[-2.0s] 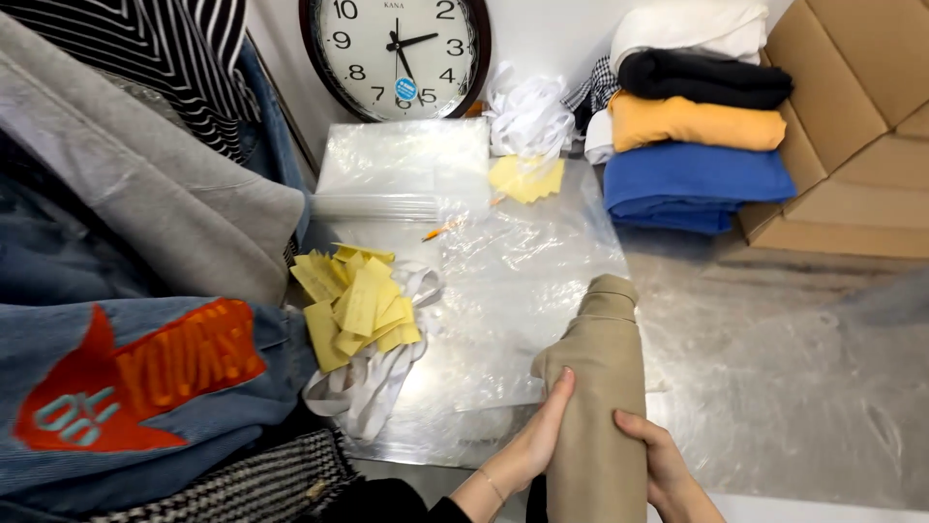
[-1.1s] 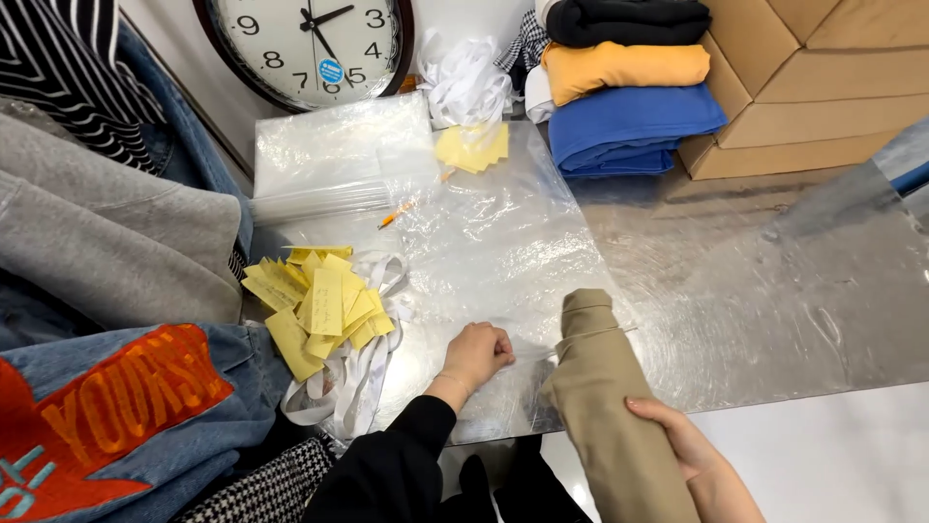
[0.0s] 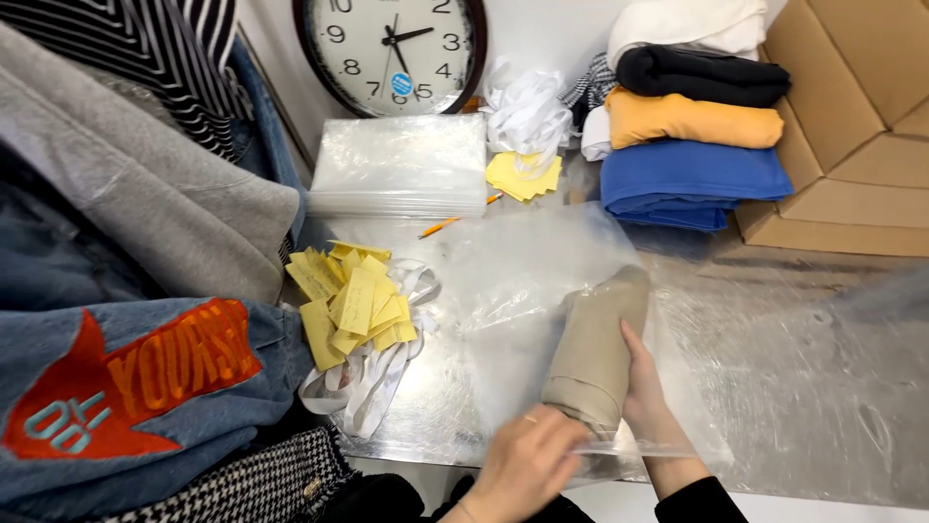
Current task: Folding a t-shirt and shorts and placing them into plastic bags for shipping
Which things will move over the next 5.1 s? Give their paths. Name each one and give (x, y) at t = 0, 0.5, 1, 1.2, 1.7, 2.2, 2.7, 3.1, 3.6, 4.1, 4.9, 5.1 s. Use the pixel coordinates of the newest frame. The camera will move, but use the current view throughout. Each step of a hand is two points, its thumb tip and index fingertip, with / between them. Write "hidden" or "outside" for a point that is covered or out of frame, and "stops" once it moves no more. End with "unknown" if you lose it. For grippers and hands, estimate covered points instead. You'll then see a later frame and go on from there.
rolled khaki shorts: (597, 353) (563, 313) (537, 279) (540, 284) (524, 252) (519, 238) (511, 236) (513, 243) (514, 249) (512, 248) (511, 255) (516, 261)
clear plastic zip bag: (566, 334) (572, 344) (571, 344) (583, 354) (566, 336) (549, 327) (546, 334) (537, 347) (543, 349) (530, 362) (526, 360) (535, 361)
left hand: (579, 449)/(583, 438) (503, 440)/(520, 417) (522, 469)/(459, 396) (496, 405)/(470, 411) (497, 410)/(497, 420) (482, 425)/(484, 422) (481, 439)/(481, 455) (498, 501)/(482, 522) (492, 510)/outside (445, 515)/outside (438, 403)/(463, 370) (453, 385)/(464, 381)
right hand: (620, 321)/(593, 326) (579, 295)/(600, 301) (553, 261)/(588, 283) (537, 297)/(539, 334) (507, 249)/(556, 270) (555, 235)/(554, 249) (553, 232)/(552, 255) (636, 409)/(666, 385) (499, 501)/(482, 515) (678, 470)/(669, 473) (642, 368)/(588, 351) (624, 381)/(596, 365)

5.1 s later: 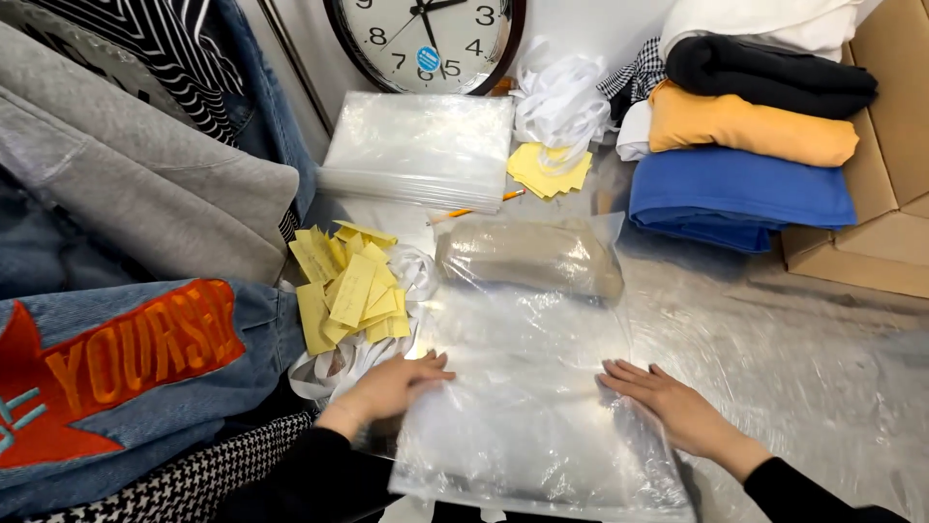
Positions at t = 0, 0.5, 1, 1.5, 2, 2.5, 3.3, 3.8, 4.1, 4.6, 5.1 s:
rolled khaki shorts: (528, 259) (549, 345) (552, 352) (542, 360) (536, 351) (538, 355) (562, 405) (570, 410) (569, 406) (553, 401) (633, 386)
clear plastic zip bag: (534, 366) (556, 379) (550, 364) (541, 370) (535, 358) (537, 364) (556, 403) (560, 409) (560, 411) (544, 401) (623, 386)
left hand: (444, 381)/(458, 376) (437, 369)/(435, 402) (447, 350)/(414, 330) (523, 357)/(521, 311) (468, 322)/(437, 298) (456, 295)/(454, 299) (447, 464)/(443, 452) (542, 381)/(528, 336) (545, 426)/(545, 374) (468, 408)/(428, 373) (543, 386)/(521, 354)
right hand: (627, 400)/(600, 377) (672, 399)/(666, 428) (675, 386)/(696, 368) (566, 349)/(589, 313) (606, 335)/(656, 308) (628, 316)/(633, 318) (665, 492)/(665, 485) (629, 384)/(661, 347) (601, 415)/(629, 382) (662, 444)/(692, 433) (739, 443)/(729, 459)

